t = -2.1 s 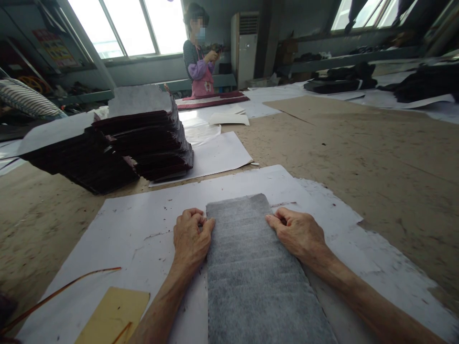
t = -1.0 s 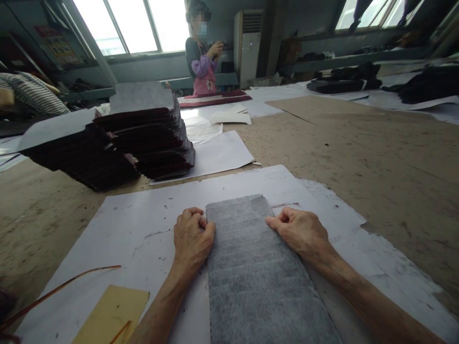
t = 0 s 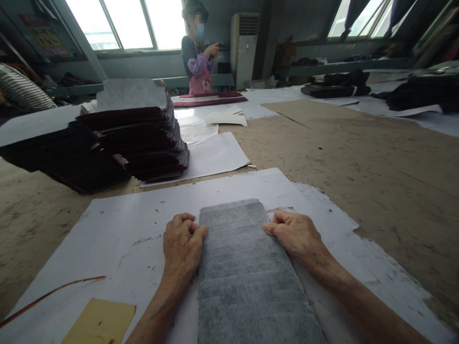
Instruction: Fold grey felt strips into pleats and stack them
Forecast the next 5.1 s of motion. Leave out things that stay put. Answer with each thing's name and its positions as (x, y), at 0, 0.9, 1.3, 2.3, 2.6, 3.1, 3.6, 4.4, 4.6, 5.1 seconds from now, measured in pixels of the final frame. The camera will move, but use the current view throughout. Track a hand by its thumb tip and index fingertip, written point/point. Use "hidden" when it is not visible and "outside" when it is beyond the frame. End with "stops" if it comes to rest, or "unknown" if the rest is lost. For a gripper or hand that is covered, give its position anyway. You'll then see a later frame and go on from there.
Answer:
grey felt strip: (244, 279) (247, 277) (247, 280) (252, 327) (252, 333) (256, 336) (253, 321) (253, 297) (252, 296) (235, 278)
left hand: (201, 228)/(199, 237) (200, 228)/(200, 237) (200, 228)/(199, 236) (201, 227)/(196, 213) (201, 227)/(196, 214) (202, 227)/(196, 213) (202, 227)/(196, 213) (201, 227)/(195, 212) (201, 227)/(194, 212) (181, 219)/(179, 208)
right hand: (268, 225)/(277, 234) (265, 224)/(276, 232) (266, 225)/(277, 235) outside/(189, 342) outside/(183, 343) outside outside (257, 239)/(264, 230) (253, 234)/(256, 229) (241, 221)/(238, 204)

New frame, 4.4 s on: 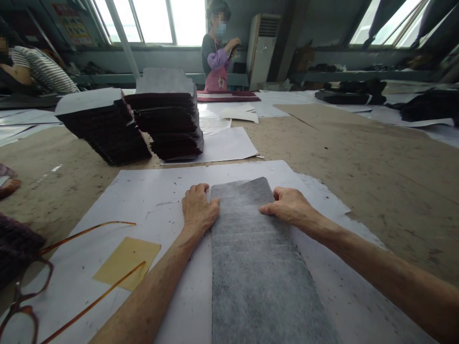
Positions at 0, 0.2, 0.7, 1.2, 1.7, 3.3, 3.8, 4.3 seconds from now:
grey felt strip: (254, 253) (253, 251) (241, 234) (244, 242) stops
left hand: (214, 199)/(209, 187) (213, 199)/(208, 187) (200, 187)/(198, 179) (184, 183)/(189, 178) (187, 182)/(192, 176) (210, 200)/(220, 191) (205, 194)/(216, 188) unknown
right hand: (261, 210)/(268, 204) (259, 204)/(262, 202) (249, 194)/(247, 183) (221, 217)/(215, 190) (231, 281)/(213, 247) (239, 267)/(215, 230) (240, 250)/(216, 224) (235, 257)/(214, 217)

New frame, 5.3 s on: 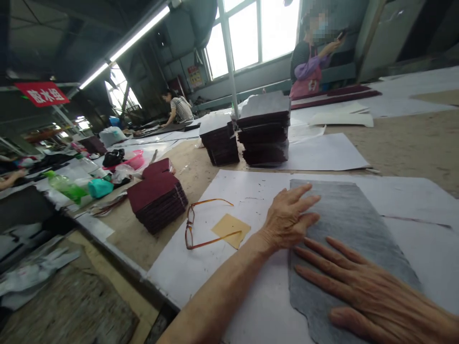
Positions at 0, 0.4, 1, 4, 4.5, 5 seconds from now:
left hand: (321, 216)/(322, 198) (273, 278)/(284, 263) (311, 293)/(333, 283) unknown
right hand: (329, 310)/(296, 269) (338, 324)/(304, 271) (410, 330)/(370, 296) unknown

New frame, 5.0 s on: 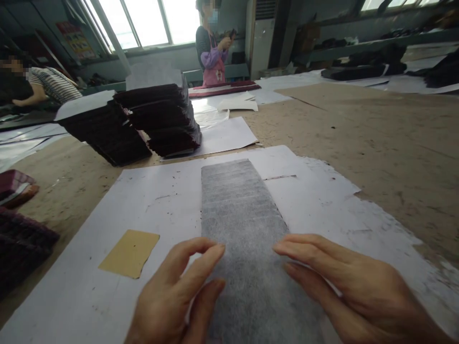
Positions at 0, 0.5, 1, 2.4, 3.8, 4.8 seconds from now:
left hand: (215, 279)/(229, 254) (217, 278)/(231, 276) (218, 237)/(218, 221) (210, 236)/(203, 239) (209, 231)/(196, 244) (208, 231)/(205, 218)
right hand: (293, 260)/(269, 251) (309, 278)/(286, 278) (278, 230)/(268, 212) (278, 231)/(287, 234) (277, 224)/(291, 236) (274, 226)/(276, 219)

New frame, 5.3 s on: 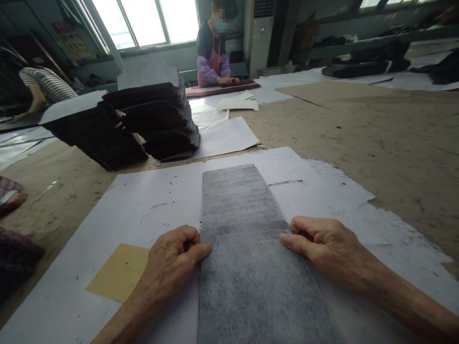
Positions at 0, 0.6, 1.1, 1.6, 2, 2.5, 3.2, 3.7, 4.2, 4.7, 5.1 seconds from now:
left hand: (208, 243)/(194, 254) (208, 244)/(191, 254) (209, 245)/(192, 257) (208, 246)/(192, 258) (208, 248)/(193, 258) (208, 246)/(211, 224) (208, 245)/(197, 253) (210, 245)/(192, 260) (211, 247)/(193, 261) (210, 249)/(192, 263) (211, 249)/(194, 260)
right hand: (283, 233)/(309, 245) (285, 233)/(312, 244) (282, 235)/(306, 246) (282, 237)/(304, 246) (287, 240)/(301, 243) (284, 240)/(274, 221) (284, 237)/(307, 249) (283, 232)/(311, 249) (284, 235)/(309, 250) (284, 238)/(307, 251) (284, 237)/(304, 250)

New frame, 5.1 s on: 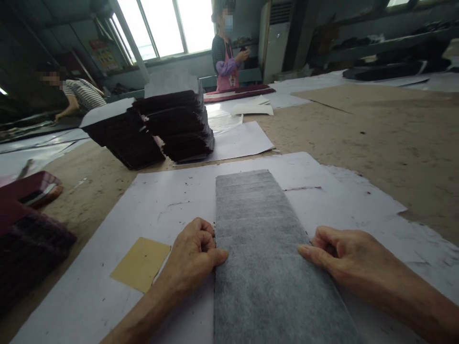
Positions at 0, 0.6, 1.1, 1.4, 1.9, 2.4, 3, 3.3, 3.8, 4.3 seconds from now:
grey felt strip: (262, 248) (262, 265) (262, 265) (262, 265) (265, 265) (264, 266) (264, 256) stops
left hand: (225, 250)/(209, 259) (217, 225)/(227, 212) (215, 222)/(228, 214) (225, 239)/(227, 213) (226, 242)/(230, 224) (224, 241)/(216, 243) (223, 252)/(212, 270) (223, 255)/(213, 273) stops
right hand: (301, 245)/(324, 260) (267, 269)/(259, 207) (234, 288)/(229, 222) (250, 269)/(240, 232) (283, 237)/(280, 222) (286, 234)/(294, 233) (306, 251)/(337, 271) (308, 251)/(339, 270) (310, 254)/(339, 274) (308, 255)/(335, 276)

